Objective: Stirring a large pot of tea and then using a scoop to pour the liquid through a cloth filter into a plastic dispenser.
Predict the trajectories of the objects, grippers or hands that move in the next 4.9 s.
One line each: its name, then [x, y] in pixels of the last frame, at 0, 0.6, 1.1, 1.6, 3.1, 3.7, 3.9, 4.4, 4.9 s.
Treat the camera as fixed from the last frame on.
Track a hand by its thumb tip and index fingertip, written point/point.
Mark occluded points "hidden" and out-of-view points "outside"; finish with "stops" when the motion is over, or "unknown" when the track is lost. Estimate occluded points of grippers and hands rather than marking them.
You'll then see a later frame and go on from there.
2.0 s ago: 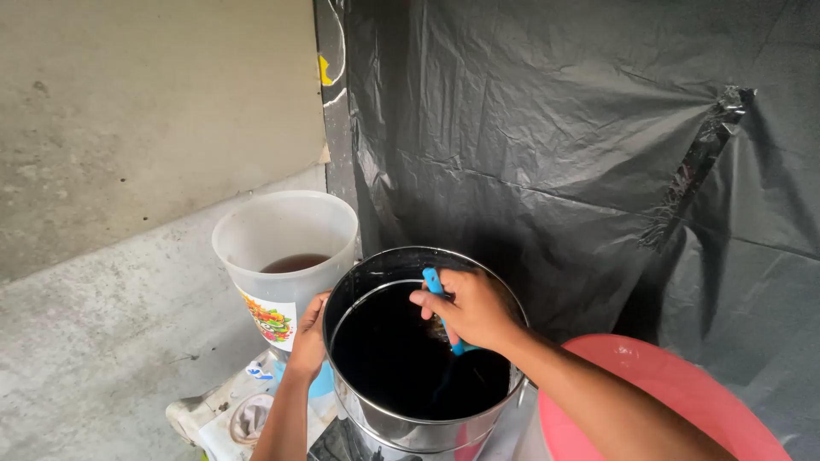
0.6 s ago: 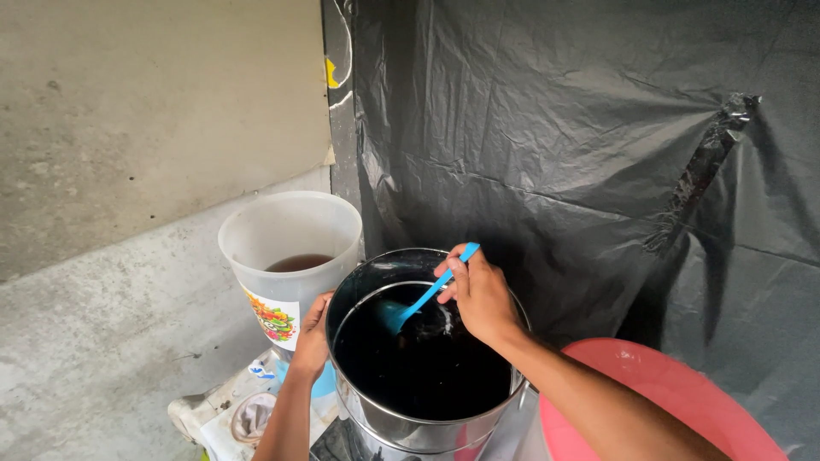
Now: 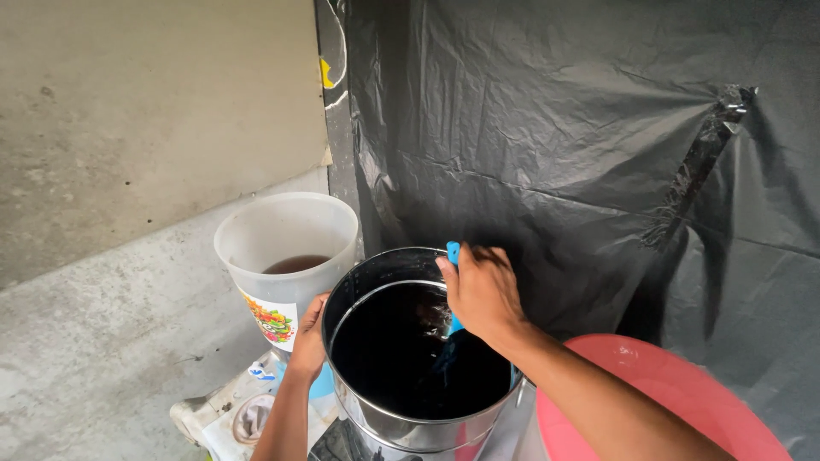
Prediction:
blue long-handled plastic scoop: [456, 323] [449, 344] [415, 328] [422, 295] [434, 334] [410, 308] [418, 303] [454, 317] [458, 339]
right hand: [438, 262]/[461, 245] [433, 272]/[441, 281] [441, 257]/[444, 263] [449, 251]/[454, 253] [438, 268]/[445, 278] [433, 267]/[431, 272] [433, 268]/[438, 274] [448, 266]/[460, 267] [440, 273]/[459, 290]

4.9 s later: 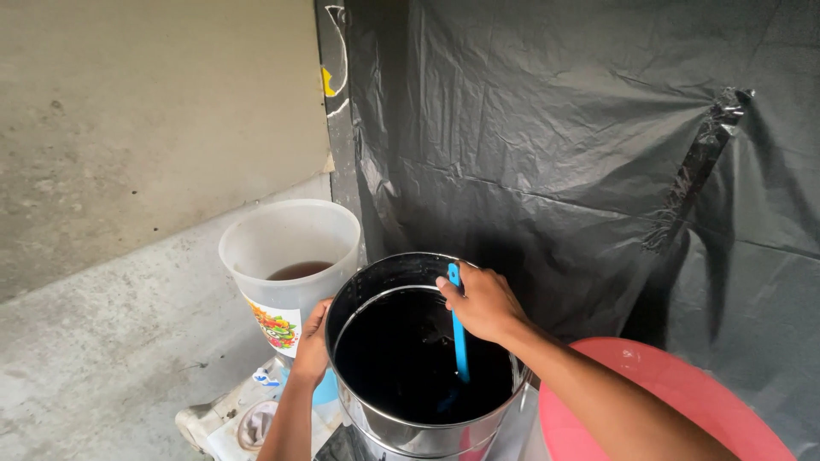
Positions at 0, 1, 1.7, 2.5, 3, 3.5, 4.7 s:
blue long-handled plastic scoop: [460, 343] [418, 306] [463, 318] [439, 340] [417, 307] [439, 301] [434, 350]
right hand: [442, 278]/[460, 295] [452, 256]/[446, 268] [456, 261]/[481, 278] [444, 262]/[443, 282] [449, 254]/[446, 263] [445, 261]/[451, 264] [435, 283]/[431, 292]

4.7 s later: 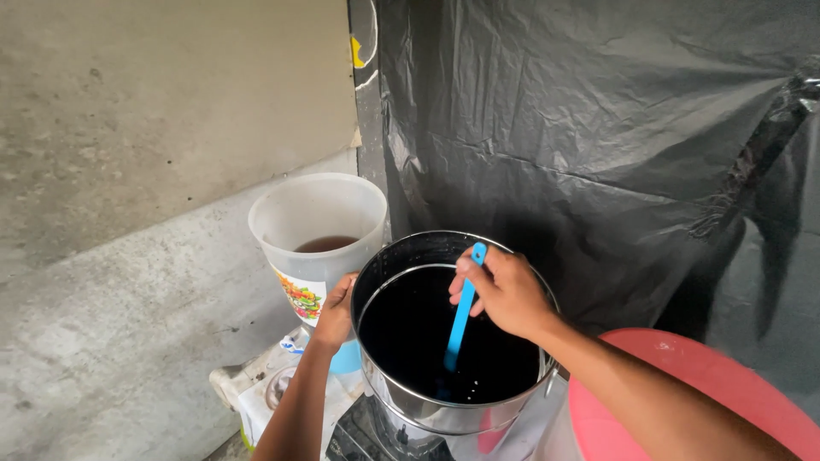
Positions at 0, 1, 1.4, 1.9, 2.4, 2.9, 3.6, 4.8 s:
blue long-handled plastic scoop: [457, 329] [444, 305] [442, 297] [447, 294] [435, 296] [462, 253] [403, 189] [353, 241]
left hand: [353, 277]/[372, 278] [355, 281]/[368, 282] [356, 281]/[370, 282] [356, 282]/[369, 283] [355, 282]/[370, 282] [352, 285]/[368, 281] [314, 287]/[325, 277] [281, 251]/[284, 252]
right hand: [461, 262]/[457, 271] [427, 350]/[444, 336] [436, 344]/[449, 337] [434, 349]/[446, 337] [448, 321]/[452, 320] [566, 199]/[540, 204] [510, 136]/[492, 143] [364, 189]/[373, 190]

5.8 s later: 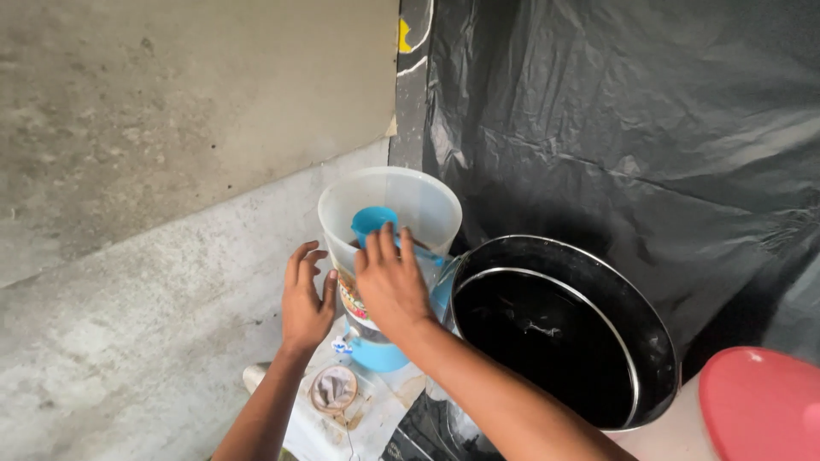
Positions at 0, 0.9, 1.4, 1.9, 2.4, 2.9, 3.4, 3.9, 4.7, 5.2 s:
blue long-handled plastic scoop: [405, 242] [390, 250] [390, 250] [390, 250] [390, 250] [390, 250] [390, 250] [390, 250] [390, 250] [368, 234]
cloth filter with wire handle: [333, 389] [333, 389] [333, 389] [316, 396] [314, 403] [307, 400] [310, 390] [319, 388] [258, 334] [273, 239]
left hand: [332, 270]/[325, 253] [344, 448]/[334, 436] outside/[347, 458] outside outside [327, 460]/[334, 452] [336, 440]/[351, 434] [342, 439]/[354, 441] [291, 384]/[310, 388] [301, 309]/[325, 308]
right hand: [363, 262]/[367, 255] [349, 448]/[344, 419] outside [344, 447]/[347, 450] [334, 457]/[334, 460] [341, 457]/[339, 452] [337, 451]/[331, 454] [340, 453]/[335, 459] [315, 372]/[318, 369] [340, 259]/[360, 255]

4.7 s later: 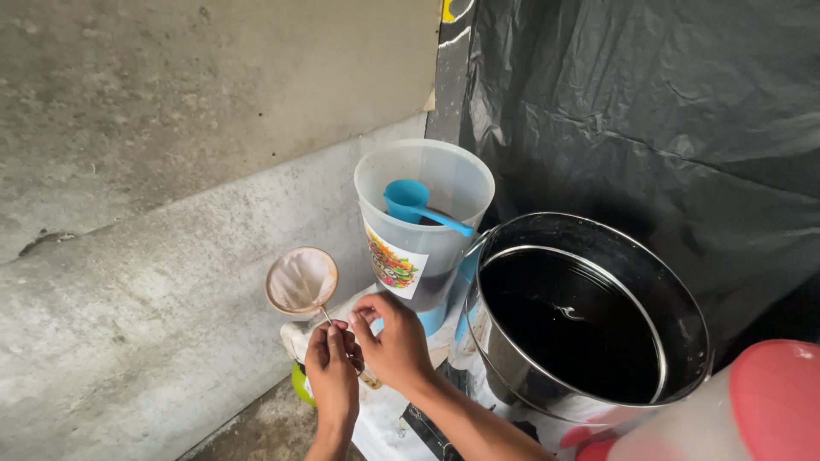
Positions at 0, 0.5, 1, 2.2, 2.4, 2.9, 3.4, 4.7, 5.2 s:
blue long-handled plastic scoop: [427, 213] [407, 198] [435, 208] [511, 183] [547, 178] [591, 271] [556, 286] [568, 287] [573, 286]
cloth filter with wire handle: [302, 282] [320, 192] [359, 130] [404, 159] [413, 163] [427, 173] [426, 176] stops
left hand: [330, 327]/[347, 333] [344, 255]/[366, 256] [367, 199]/[389, 204] [392, 196]/[389, 203] [395, 200]/[394, 206] [401, 202]/[409, 202] [402, 205]/[405, 205] stops
right hand: [353, 317]/[356, 314] [381, 215]/[400, 212] [458, 213]/[462, 216] [581, 214]/[572, 204] [649, 213]/[639, 206] [736, 266]/[719, 282] [682, 290]/[666, 286] [662, 296]/[660, 289] [663, 283]/[671, 293]

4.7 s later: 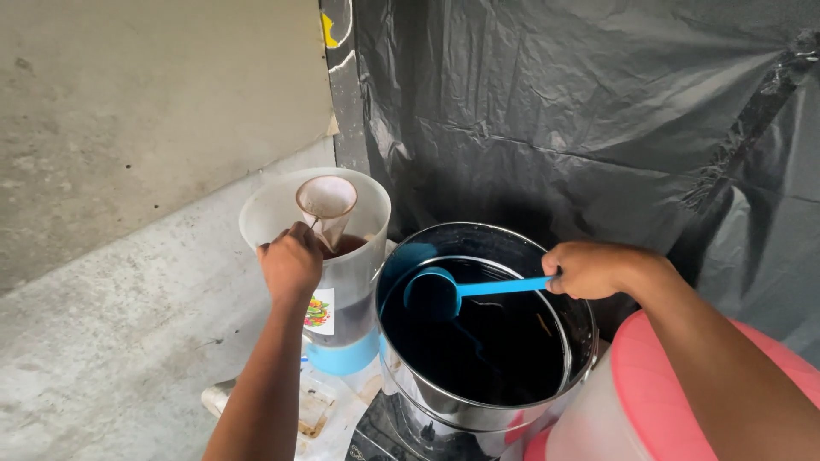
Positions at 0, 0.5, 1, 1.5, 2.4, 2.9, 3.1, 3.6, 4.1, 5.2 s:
blue long-handled plastic scoop: [482, 288] [486, 287] [508, 255] [454, 192] [382, 159] [375, 169] [375, 169] [365, 162] [452, 162] [503, 259]
left hand: [308, 237]/[309, 241] [306, 238]/[307, 242] [303, 242]/[304, 243] [307, 238]/[307, 248] [306, 238]/[307, 247] [305, 239]/[306, 251] [306, 238]/[306, 250] [307, 238]/[304, 250] [300, 237]/[300, 245] [293, 243]/[302, 240]
right hand: [551, 285]/[552, 277] [549, 273]/[560, 280] [595, 237]/[615, 260] [541, 178]/[563, 205] [429, 166]/[443, 173] [424, 183]/[431, 164] [424, 187]/[430, 167] [436, 183]/[432, 178] [521, 176]/[522, 171] [586, 236]/[583, 239]

